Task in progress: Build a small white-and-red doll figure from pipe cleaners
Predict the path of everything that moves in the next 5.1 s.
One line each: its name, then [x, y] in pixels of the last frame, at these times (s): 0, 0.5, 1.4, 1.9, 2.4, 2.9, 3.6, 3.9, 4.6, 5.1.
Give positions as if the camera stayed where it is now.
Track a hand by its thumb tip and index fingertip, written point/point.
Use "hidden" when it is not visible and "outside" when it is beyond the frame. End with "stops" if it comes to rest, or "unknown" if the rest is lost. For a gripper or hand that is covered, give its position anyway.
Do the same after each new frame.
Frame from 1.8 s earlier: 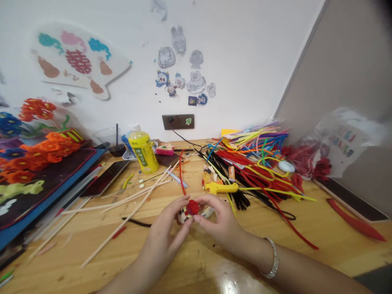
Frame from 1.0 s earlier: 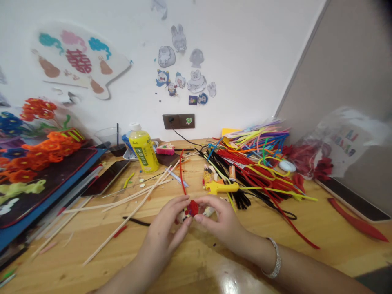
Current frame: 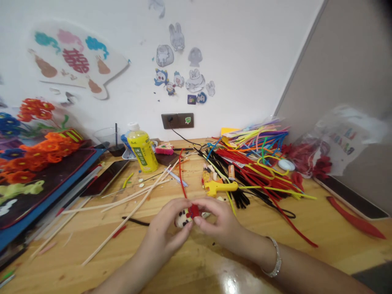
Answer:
small white doll head with red hat: [187, 215] [187, 216] [187, 216] [187, 217] [187, 218] [186, 216] [187, 211] [187, 212] [193, 212] [179, 196]
left hand: [188, 220]/[192, 207] [189, 219]/[193, 208] [188, 219]/[193, 208] [188, 219]/[193, 209] [187, 220]/[193, 210] [187, 219]/[193, 208] [188, 218]/[190, 203] [191, 217]/[189, 205] [196, 225]/[196, 198] [181, 203]/[179, 187]
right hand: [196, 219]/[187, 206] [194, 219]/[187, 207] [195, 220]/[187, 207] [195, 223]/[188, 210] [194, 224]/[187, 210] [194, 220]/[187, 207] [195, 211]/[187, 200] [194, 214]/[187, 200] [196, 201]/[187, 197] [204, 188]/[205, 200]

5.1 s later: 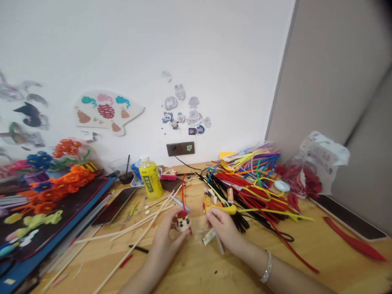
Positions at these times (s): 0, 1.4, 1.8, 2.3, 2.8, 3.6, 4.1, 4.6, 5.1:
small white doll head with red hat: [183, 220] [156, 207] [180, 219] [189, 226] [188, 228] [189, 232] stops
left hand: [185, 228]/[183, 212] [162, 210]/[156, 201] [184, 224]/[178, 208] [192, 233]/[188, 216] [192, 234]/[186, 218] [194, 237]/[184, 222] stops
right hand: [205, 212]/[207, 224] [208, 214]/[207, 218] [195, 229]/[191, 217] [192, 234]/[192, 237] [198, 233]/[199, 229] [193, 239]/[189, 225] [193, 238]/[186, 223] [193, 239]/[187, 226] [193, 239]/[184, 227]

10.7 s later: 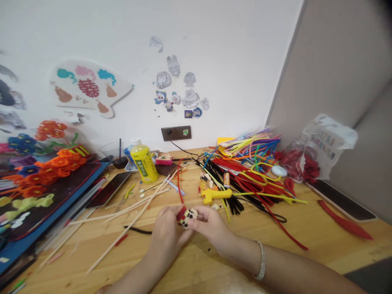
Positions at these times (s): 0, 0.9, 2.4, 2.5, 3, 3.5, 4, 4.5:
small white doll head with red hat: [187, 217] [186, 215] [183, 213] [183, 212] [188, 203] [186, 203] [172, 192] [188, 206]
left hand: [191, 222]/[186, 210] [187, 223]/[185, 209] [187, 218]/[187, 200] [187, 217]/[187, 198] [182, 204]/[184, 208] [183, 204]/[184, 209] [168, 194]/[169, 199] [183, 208]/[182, 213]
right hand: [185, 222]/[182, 218] [189, 214]/[187, 223] [188, 209]/[191, 215] [187, 210]/[191, 215] [192, 200]/[196, 205] [190, 203]/[193, 206] [194, 196]/[195, 200] [187, 212]/[187, 199]

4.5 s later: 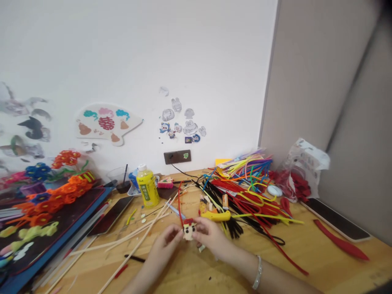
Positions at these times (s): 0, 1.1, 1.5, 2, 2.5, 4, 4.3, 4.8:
small white doll head with red hat: [189, 229] [171, 230] [170, 228] [171, 227] [171, 230] [173, 234] stops
yellow hot glue gun: [212, 216] [208, 217] [208, 216] [212, 205] [217, 198] [206, 218] stops
long red pipe cleaner: [271, 238] [271, 238] [271, 238] [271, 238] [271, 238] [231, 196] [236, 197] [229, 202]
left hand: [185, 232]/[183, 238] [170, 236]/[174, 222] [172, 233]/[172, 219] [173, 232]/[172, 218] [172, 233]/[172, 221] [177, 236]/[174, 227] stops
right hand: [189, 235]/[188, 223] [219, 218]/[208, 209] [217, 221]/[209, 212] [213, 210]/[210, 204] [215, 201]/[215, 201] [232, 199]/[227, 197] [239, 198]/[238, 201] [225, 198]/[220, 197]

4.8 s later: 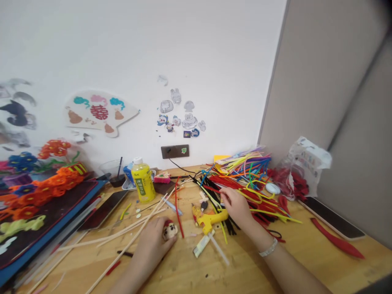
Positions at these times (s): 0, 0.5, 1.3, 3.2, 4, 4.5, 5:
long red pipe cleaner: [228, 198] [207, 228] [205, 229] [172, 223] [122, 248] [162, 217] [173, 225]
small white thread snips: [203, 243] [203, 243] [203, 243] [203, 243] [203, 243] [197, 241] [195, 214]
left hand: [173, 235]/[172, 224] [176, 234]/[177, 220] [178, 232]/[177, 218] [135, 204]/[136, 211] [135, 203]/[133, 204] [165, 219]/[165, 225] [175, 228]/[178, 233]
right hand: [223, 195]/[218, 193] [196, 229]/[196, 234] [195, 229]/[200, 237] [193, 233]/[193, 232] [223, 211]/[212, 208] [201, 242]/[201, 241] [198, 224]/[194, 226]

